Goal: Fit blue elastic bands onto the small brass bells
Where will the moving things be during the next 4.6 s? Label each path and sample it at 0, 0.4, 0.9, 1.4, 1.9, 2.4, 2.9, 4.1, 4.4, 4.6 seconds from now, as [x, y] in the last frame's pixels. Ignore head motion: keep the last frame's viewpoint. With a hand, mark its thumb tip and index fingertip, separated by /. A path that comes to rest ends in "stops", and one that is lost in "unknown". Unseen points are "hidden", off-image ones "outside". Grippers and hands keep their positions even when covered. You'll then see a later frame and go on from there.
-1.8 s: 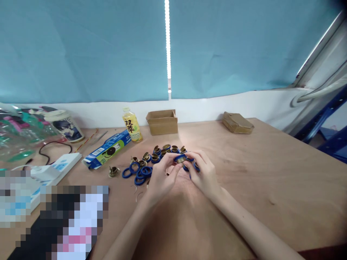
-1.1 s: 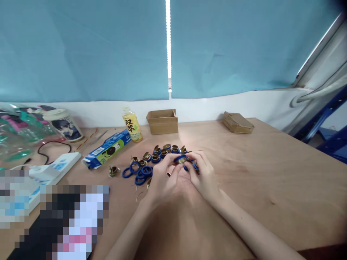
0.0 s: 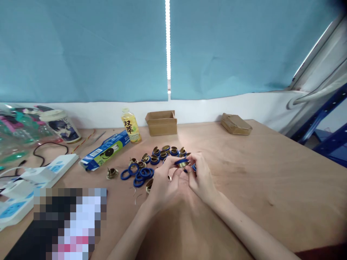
left hand: [180, 168]/[183, 161] [179, 169]/[180, 158] [178, 166]/[181, 158] [178, 167]/[179, 162] [178, 167]/[177, 163] [180, 170]/[182, 169] [180, 171]/[181, 171] [178, 168]/[176, 171] [178, 166]/[176, 167] [178, 166]/[178, 166]
right hand: [190, 167]/[187, 162] [190, 169]/[186, 164] [188, 166]/[185, 163] [188, 167]/[185, 163] [184, 167]/[185, 157] [185, 166]/[186, 161] [186, 166]/[189, 165] [182, 163]/[184, 164] stops

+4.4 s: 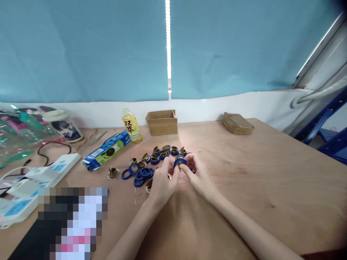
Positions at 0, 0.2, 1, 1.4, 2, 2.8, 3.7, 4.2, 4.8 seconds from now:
small brass bell: [180, 165] [181, 167] [189, 155] [182, 160] [176, 169] [180, 167] [152, 164] [152, 165] [153, 167]
blue elastic band: [181, 162] [181, 164] [158, 169] [146, 172] stops
left hand: [177, 167]/[176, 168] [177, 166]/[178, 166] [163, 163]/[162, 162] [178, 162]/[181, 155] [179, 162]/[180, 161] [184, 163]/[187, 165] [157, 161]/[157, 159] [168, 161]/[171, 161] [184, 168]/[186, 169]
right hand: [181, 165]/[183, 163] [181, 164]/[184, 166] [192, 156]/[190, 156] [187, 163]/[183, 164] [179, 175]/[179, 176] [182, 170]/[188, 181] [183, 173]/[176, 174] [197, 161]/[194, 161] [191, 161]/[188, 165]

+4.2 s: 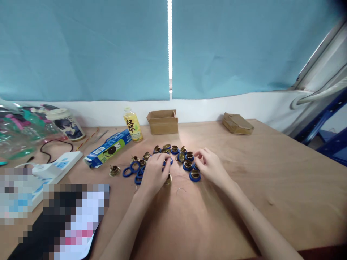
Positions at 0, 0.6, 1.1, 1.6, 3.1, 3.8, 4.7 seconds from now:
blue elastic band: [188, 168] [188, 165] [186, 162] [183, 158] [181, 162] [183, 165] [181, 167]
left hand: [169, 159]/[172, 159] [184, 166]/[187, 167] [184, 158]/[186, 159] [188, 165]/[188, 155] [189, 168]/[188, 160] [182, 163]/[179, 163] [179, 166]/[179, 163]
right hand: [198, 159]/[194, 159] [191, 159]/[189, 163] [187, 166]/[182, 165] [190, 160]/[186, 157] [189, 165]/[187, 165] [188, 160]/[191, 165] [191, 158]/[193, 164]

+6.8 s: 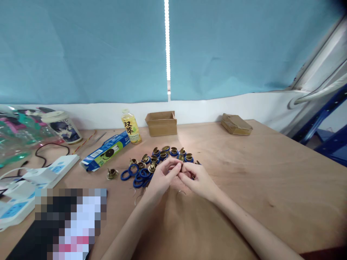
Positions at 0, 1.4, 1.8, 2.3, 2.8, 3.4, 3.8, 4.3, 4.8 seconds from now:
small brass bell: [181, 168] [174, 169] [183, 180] [178, 182] stops
small brass bell: [195, 176] [195, 176] [193, 174] [189, 160] [177, 164] [180, 164] [180, 165] [180, 166] [181, 168]
blue elastic band: [195, 180] [195, 180] [193, 178] [188, 162] [176, 163] [178, 162] [178, 162] stops
left hand: [182, 166]/[183, 165] [177, 169]/[179, 169] [185, 180]/[186, 183] [180, 170]/[181, 169] [180, 164]/[182, 162] [182, 168]/[184, 159] [183, 169]/[184, 161] [186, 172]/[183, 163] [186, 174]/[184, 164]
right hand: [180, 174]/[190, 179] [194, 160]/[196, 164] [191, 175]/[196, 175] [192, 158]/[193, 163] [181, 174]/[180, 173] [185, 168]/[183, 160] [186, 167]/[183, 161] stops

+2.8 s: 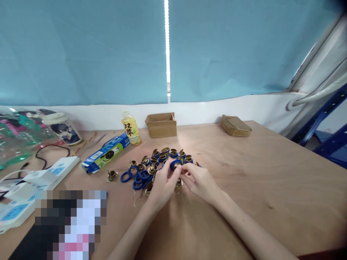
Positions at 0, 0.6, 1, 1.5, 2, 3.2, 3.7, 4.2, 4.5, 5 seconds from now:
small brass bell: [177, 166] [180, 166] [180, 166] [180, 167] [181, 170] [177, 167] [181, 164] [183, 167] [185, 166] [189, 160]
left hand: [180, 166]/[182, 163] [182, 169]/[184, 161] [183, 171]/[183, 163] [186, 173]/[183, 165] [186, 175]/[184, 166] [183, 172]/[184, 163] [180, 170]/[184, 161] [178, 168]/[178, 166] [174, 164]/[173, 161] [153, 166]/[157, 160]
right hand: [181, 175]/[180, 174] [184, 170]/[182, 161] [186, 169]/[183, 162] [184, 168]/[181, 162] [186, 166]/[182, 165] [184, 170]/[183, 171] [191, 160]/[188, 163] [184, 162]/[187, 169] [187, 160]/[191, 168] [192, 155]/[195, 163]

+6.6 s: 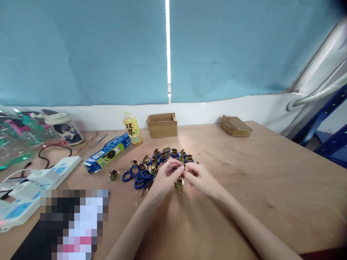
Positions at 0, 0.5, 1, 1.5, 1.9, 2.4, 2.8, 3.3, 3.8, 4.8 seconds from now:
small brass bell: [182, 169] [179, 171] [158, 166] hidden hidden hidden [161, 169] [161, 169] [161, 169] hidden
brass bell with blue band: hidden hidden [198, 166] [197, 167] [193, 165] [187, 169] [185, 171] [185, 170] [184, 170] [180, 164]
left hand: [185, 167]/[183, 166] [180, 164]/[178, 163] [166, 163]/[163, 162] [166, 169]/[169, 166] [174, 165]/[175, 164] [184, 166]/[183, 169] [182, 171]/[186, 173] [184, 175]/[188, 176] [186, 175]/[187, 164] [180, 164]/[183, 164]
right hand: [184, 173]/[193, 178] [183, 166]/[190, 178] [183, 176]/[183, 181] [199, 163]/[202, 164] [197, 160]/[198, 165] [189, 162]/[189, 166] [189, 165]/[188, 162] [190, 166]/[189, 167] [182, 167]/[184, 175] [183, 169]/[180, 161]

